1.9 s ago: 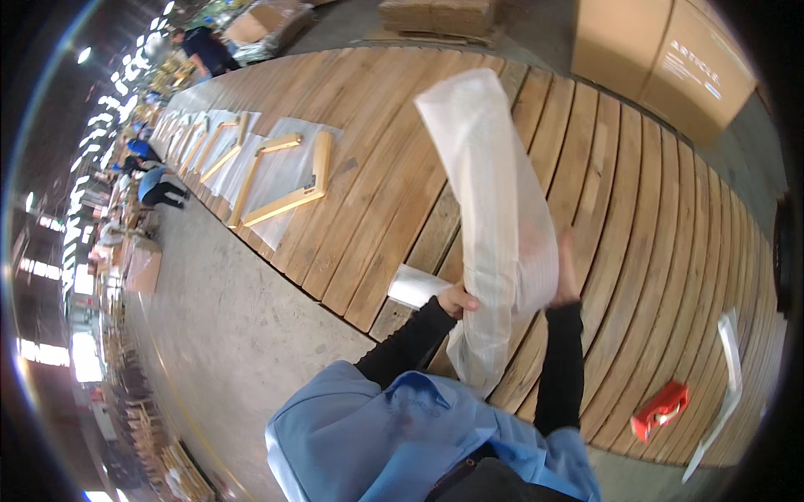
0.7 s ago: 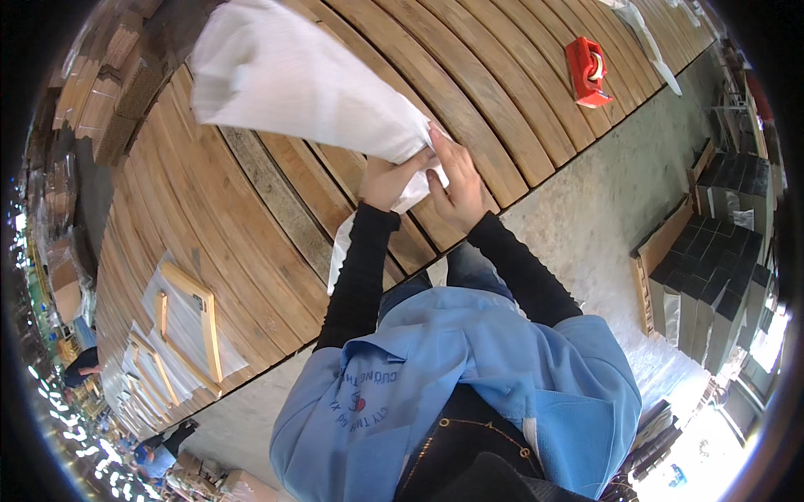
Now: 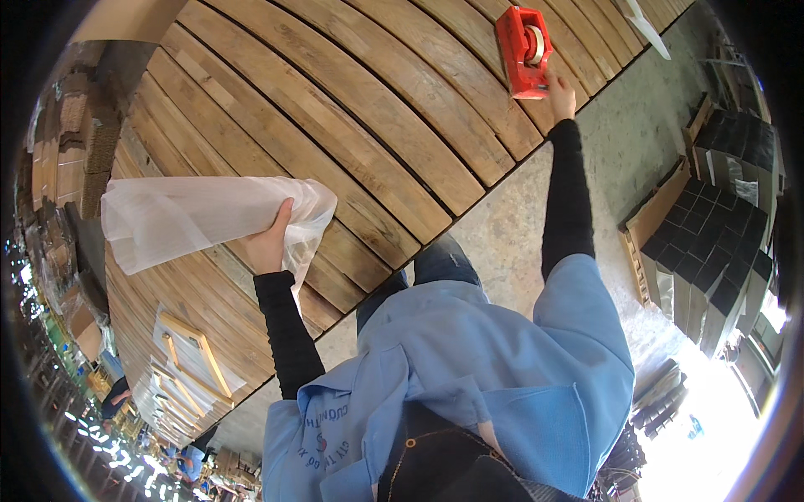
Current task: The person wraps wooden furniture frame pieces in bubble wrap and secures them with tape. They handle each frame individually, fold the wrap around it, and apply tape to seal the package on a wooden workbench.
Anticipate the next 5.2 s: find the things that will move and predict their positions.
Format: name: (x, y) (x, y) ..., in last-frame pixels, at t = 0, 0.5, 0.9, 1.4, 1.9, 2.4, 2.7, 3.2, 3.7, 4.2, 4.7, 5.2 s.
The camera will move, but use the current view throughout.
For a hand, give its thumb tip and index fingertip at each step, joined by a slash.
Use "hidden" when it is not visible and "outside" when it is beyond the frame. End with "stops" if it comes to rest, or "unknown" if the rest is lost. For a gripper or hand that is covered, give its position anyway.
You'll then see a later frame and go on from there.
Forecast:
wooden frame piece in white wrap: (239, 216) (227, 226) (217, 211) (211, 186) (216, 212) (233, 320) (260, 287) (263, 275) (285, 263) (282, 261) (267, 271) (284, 238)
red tape dispenser: (524, 53) (499, 66) (497, 61) (497, 61) (497, 61) (497, 61) (497, 61) (497, 61) (497, 61) (518, 42) (455, 55) (455, 55)
left hand: (285, 204)/(250, 198) (282, 203)/(254, 198) (278, 202)/(254, 195) (274, 187)/(251, 176) (289, 238)/(262, 207) (184, 338)/(164, 327) (217, 303)/(205, 285) (225, 301)/(209, 286) (285, 293)/(268, 267) (282, 293)/(265, 268) (287, 291)/(269, 269) (277, 264)/(262, 223)
right hand: (536, 72)/(542, 72) (510, 89)/(506, 89) (449, 110)/(443, 107) (293, 205)/(315, 219) (284, 175)/(268, 167) (284, 275)/(268, 277) (284, 268)/(269, 262) (299, 282)/(273, 268) (526, 74)/(545, 77) (525, 78)/(524, 82) (278, 239)/(293, 252) (365, 218)/(378, 221)

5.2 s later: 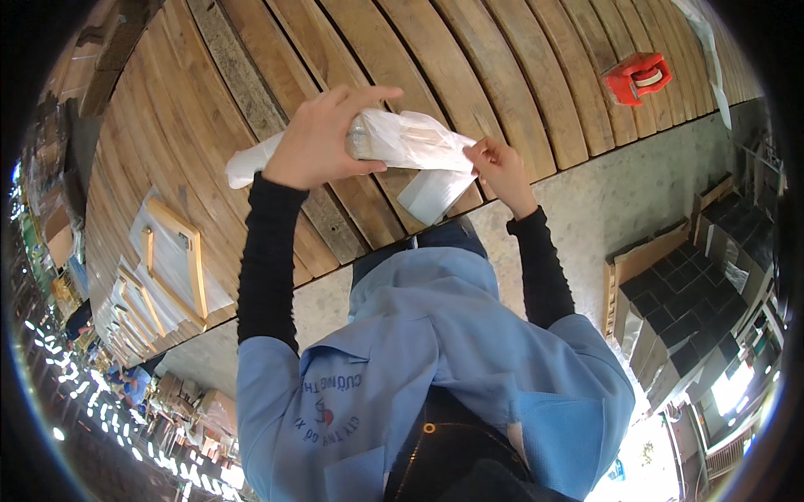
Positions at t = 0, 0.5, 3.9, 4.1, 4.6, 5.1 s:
wooden frame piece in white wrap: (389, 141) (397, 65) stops
red tape dispenser: (636, 78) (640, 75) hidden (233, 246) stops
left hand: (380, 164)/(388, 112) (346, 30)/outside (177, 471)/(182, 486) (184, 386)/(187, 386) (202, 330)/(199, 328) (197, 304)/(196, 297)
right hand: (466, 157)/(472, 165) (605, 69)/(633, 106) (138, 420)/(126, 426) (159, 339)/(148, 327) (217, 321)/(198, 299) (198, 314)/(202, 300)

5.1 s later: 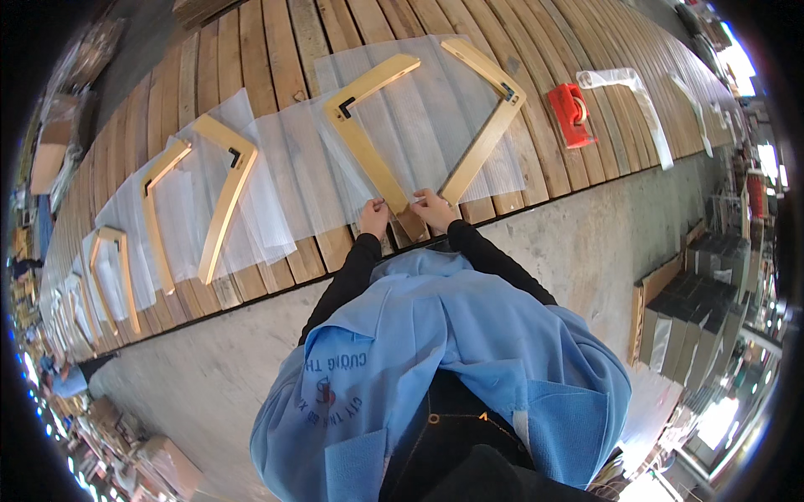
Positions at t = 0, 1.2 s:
bare L-shaped wooden frame piece: (358, 141) (416, 97)
translucent bubble wrap sheet: (329, 161) (300, 128)
left hand: (383, 207)/(378, 200) (395, 164)/(397, 141)
right hand: (406, 209)/(415, 195) (432, 201)/(444, 181)

